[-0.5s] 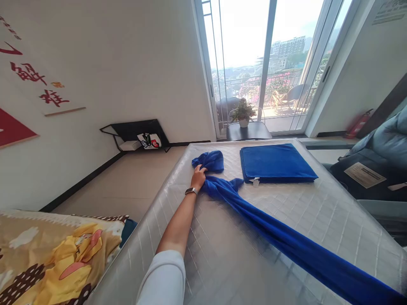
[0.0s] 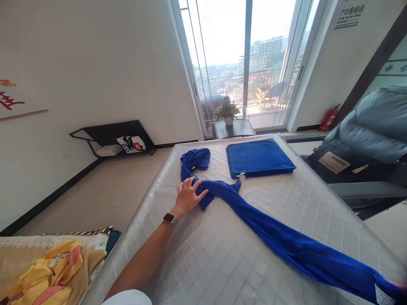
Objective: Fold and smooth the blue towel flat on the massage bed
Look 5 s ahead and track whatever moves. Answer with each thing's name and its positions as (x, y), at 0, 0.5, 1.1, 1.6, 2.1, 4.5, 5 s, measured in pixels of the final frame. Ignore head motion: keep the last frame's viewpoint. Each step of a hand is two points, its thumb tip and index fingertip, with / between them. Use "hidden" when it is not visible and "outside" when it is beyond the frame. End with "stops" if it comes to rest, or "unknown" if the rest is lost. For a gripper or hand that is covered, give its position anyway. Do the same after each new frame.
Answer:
long blue towel: hidden (335, 288) outside hidden hidden (245, 227) (259, 249)
left hand: (203, 188)/(202, 180) (224, 199)/(225, 187) outside unknown

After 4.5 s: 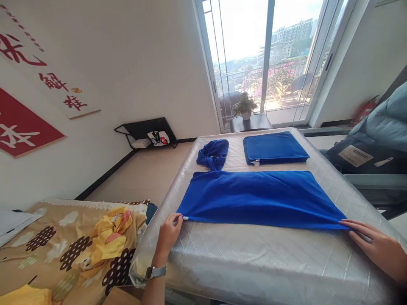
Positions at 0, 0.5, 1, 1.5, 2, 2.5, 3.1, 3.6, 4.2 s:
long blue towel: (258, 199) (268, 212) (262, 211) stops
left hand: (182, 217)/(184, 217) (189, 222)/(191, 220) unknown

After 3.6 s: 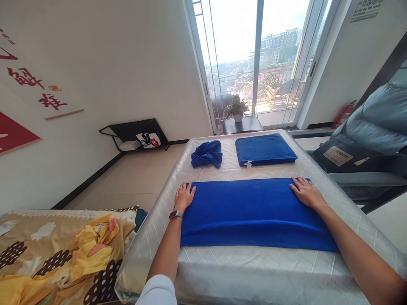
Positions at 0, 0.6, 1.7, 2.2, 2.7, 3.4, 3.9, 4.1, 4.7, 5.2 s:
left hand: (195, 188)/(191, 182) (241, 220)/(242, 206) (246, 247)/(248, 226) (201, 242)/(205, 227) (238, 225)/(239, 208) (190, 221)/(183, 209) (248, 189)/(245, 181) (248, 190)/(245, 180) (199, 187)/(195, 182) (195, 188)/(190, 182)
right hand: (290, 186)/(291, 178) (244, 217)/(240, 204) (245, 236)/(244, 218) (322, 247)/(319, 231) (244, 223)/(244, 207) (316, 223)/(318, 208) (243, 193)/(241, 183) (244, 193)/(240, 182) (293, 186)/(296, 178) (295, 185)/(299, 178)

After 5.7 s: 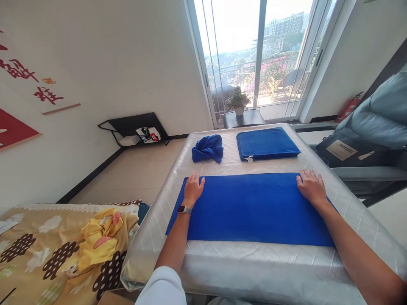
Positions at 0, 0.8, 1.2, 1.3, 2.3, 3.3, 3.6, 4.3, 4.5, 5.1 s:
left hand: (205, 179)/(202, 174) (238, 183)/(235, 175) (191, 183)/(187, 178) (189, 183)/(184, 178) (205, 184)/(199, 178) (231, 200)/(226, 188) (191, 209)/(185, 199) (246, 233)/(244, 211) (210, 225)/(207, 208) (181, 222)/(178, 210)
right hand: (296, 177)/(296, 171) (247, 184)/(248, 175) (299, 180)/(302, 172) (301, 179)/(305, 173) (287, 181)/(292, 173) (267, 199)/(270, 186) (315, 204)/(323, 194) (252, 226)/(253, 209) (301, 227)/(305, 210) (329, 220)/(335, 209)

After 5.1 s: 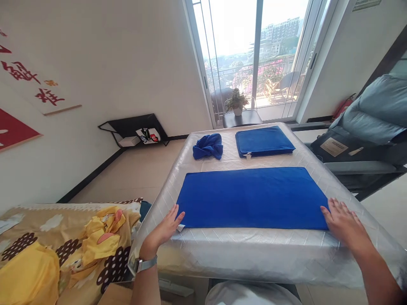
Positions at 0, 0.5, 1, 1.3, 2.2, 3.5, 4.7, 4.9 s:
left hand: (185, 211)/(181, 202) (249, 202)/(245, 188) (190, 206)/(184, 194) (187, 200)/(180, 192) (229, 176)/(225, 169) (207, 176)/(204, 171) (199, 175)/(192, 171) (196, 175)/(189, 172)
right hand: (320, 207)/(326, 198) (246, 202)/(245, 191) (316, 204)/(321, 193) (313, 199)/(316, 187) (258, 177)/(257, 169) (269, 175)/(268, 166) (293, 172)/(299, 166) (293, 172)/(299, 166)

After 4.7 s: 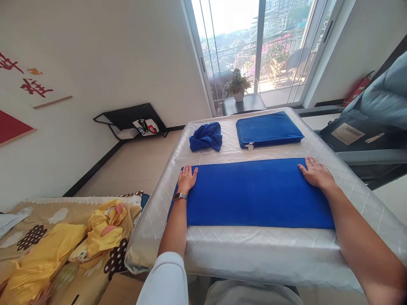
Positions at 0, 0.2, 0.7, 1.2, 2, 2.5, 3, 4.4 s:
left hand: (196, 171)/(189, 167) (193, 171)/(186, 168) (192, 171)/(186, 168) (221, 170)/(218, 164) (246, 172)/(243, 164) (199, 172)/(196, 166) (191, 171)/(187, 167) (244, 174)/(240, 166)
right hand: (300, 167)/(307, 160) (300, 167)/(306, 160) (299, 167)/(307, 160) (269, 169)/(270, 160) (245, 174)/(246, 165) (304, 166)/(310, 159) (305, 166)/(311, 159) (248, 174)/(247, 164)

